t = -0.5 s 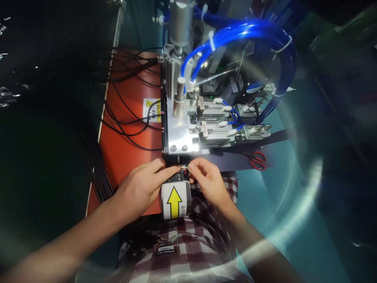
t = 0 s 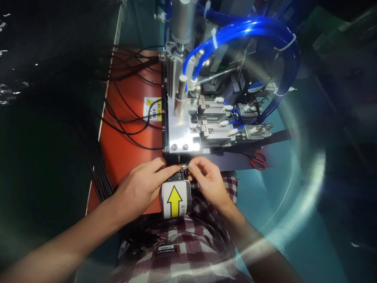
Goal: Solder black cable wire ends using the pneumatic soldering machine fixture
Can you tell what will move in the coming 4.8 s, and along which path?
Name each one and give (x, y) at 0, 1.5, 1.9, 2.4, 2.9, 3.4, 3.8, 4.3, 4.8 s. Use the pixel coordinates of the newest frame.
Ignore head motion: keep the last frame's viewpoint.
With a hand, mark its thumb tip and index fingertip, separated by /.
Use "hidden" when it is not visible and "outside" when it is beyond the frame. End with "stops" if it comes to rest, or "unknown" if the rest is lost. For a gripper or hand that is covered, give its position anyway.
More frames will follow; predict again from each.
right hand: (189, 164)/(191, 171) (189, 164)/(190, 171) (188, 164)/(190, 171) (187, 172)/(186, 177) (191, 164)/(190, 169) (188, 161)/(188, 165) stops

